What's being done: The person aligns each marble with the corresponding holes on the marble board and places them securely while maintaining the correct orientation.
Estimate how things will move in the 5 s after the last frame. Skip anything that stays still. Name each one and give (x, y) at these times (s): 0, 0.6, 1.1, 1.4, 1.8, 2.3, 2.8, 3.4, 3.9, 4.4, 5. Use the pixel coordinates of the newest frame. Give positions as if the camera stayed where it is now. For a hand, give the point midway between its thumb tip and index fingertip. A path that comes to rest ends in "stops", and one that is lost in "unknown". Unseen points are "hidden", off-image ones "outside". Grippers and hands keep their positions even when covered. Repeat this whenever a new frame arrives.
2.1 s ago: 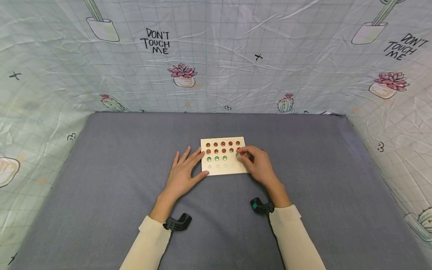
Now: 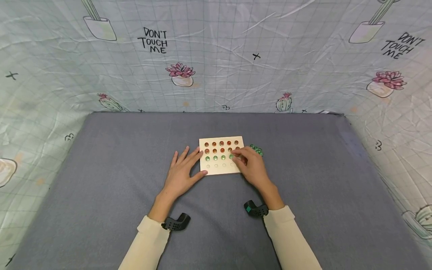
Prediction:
right hand: (231, 156) (239, 152) (253, 148) (262, 147) (265, 150) (257, 154) (255, 155) (254, 155) (254, 154) (253, 153) (246, 154)

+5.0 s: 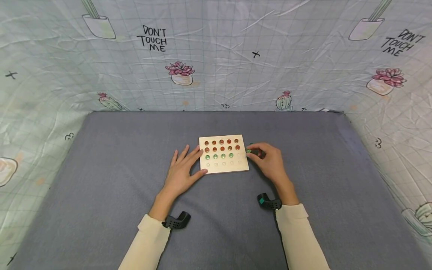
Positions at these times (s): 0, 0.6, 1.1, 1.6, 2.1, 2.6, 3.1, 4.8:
green glass marble: (248, 151) (243, 153) (240, 154) stops
right hand: (246, 152) (240, 153) (238, 155) (237, 156) (237, 155) (237, 155) (242, 153) (260, 154)

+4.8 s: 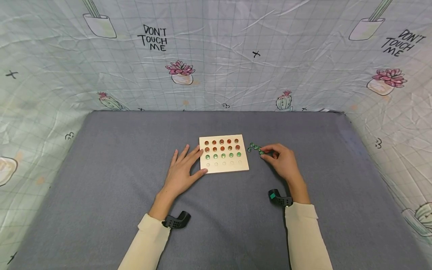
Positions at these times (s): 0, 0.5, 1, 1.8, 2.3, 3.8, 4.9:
green glass marble: (261, 153) (261, 155) (261, 155) (261, 156) (261, 156) (261, 154) (232, 155)
right hand: (260, 154) (260, 156) (260, 155) (260, 156) (260, 156) (259, 155) (231, 157)

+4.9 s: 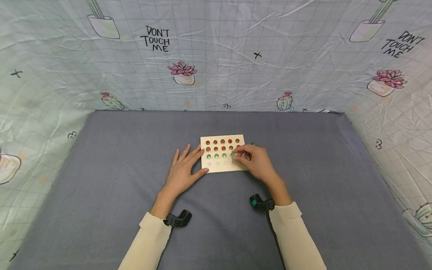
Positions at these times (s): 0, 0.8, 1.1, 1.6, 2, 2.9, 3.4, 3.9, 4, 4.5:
green glass marble: (234, 155) (216, 160) (213, 162) (211, 163) stops
right hand: (232, 157) (214, 161) (210, 163) (207, 163) (207, 163) (207, 164) (207, 163) (221, 153) (226, 151) (246, 148)

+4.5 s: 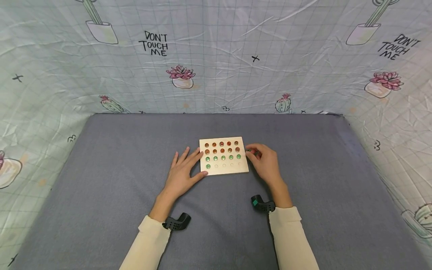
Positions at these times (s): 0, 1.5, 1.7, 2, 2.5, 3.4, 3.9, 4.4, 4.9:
green glass marble: hidden (250, 154) (250, 155) (250, 155) (249, 155) (250, 155) (241, 157) (232, 160) (223, 164)
right hand: (245, 151) (248, 154) (249, 154) (249, 153) (248, 156) (249, 156) (239, 158) (231, 162) (221, 166)

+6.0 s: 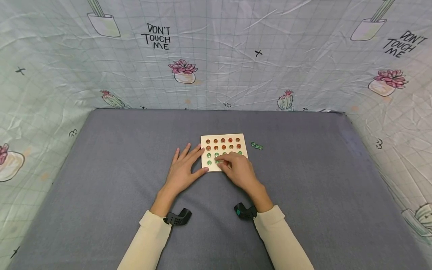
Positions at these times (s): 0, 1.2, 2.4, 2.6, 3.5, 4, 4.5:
right hand: (215, 162) (229, 152) (267, 144) (266, 147) (258, 147) stops

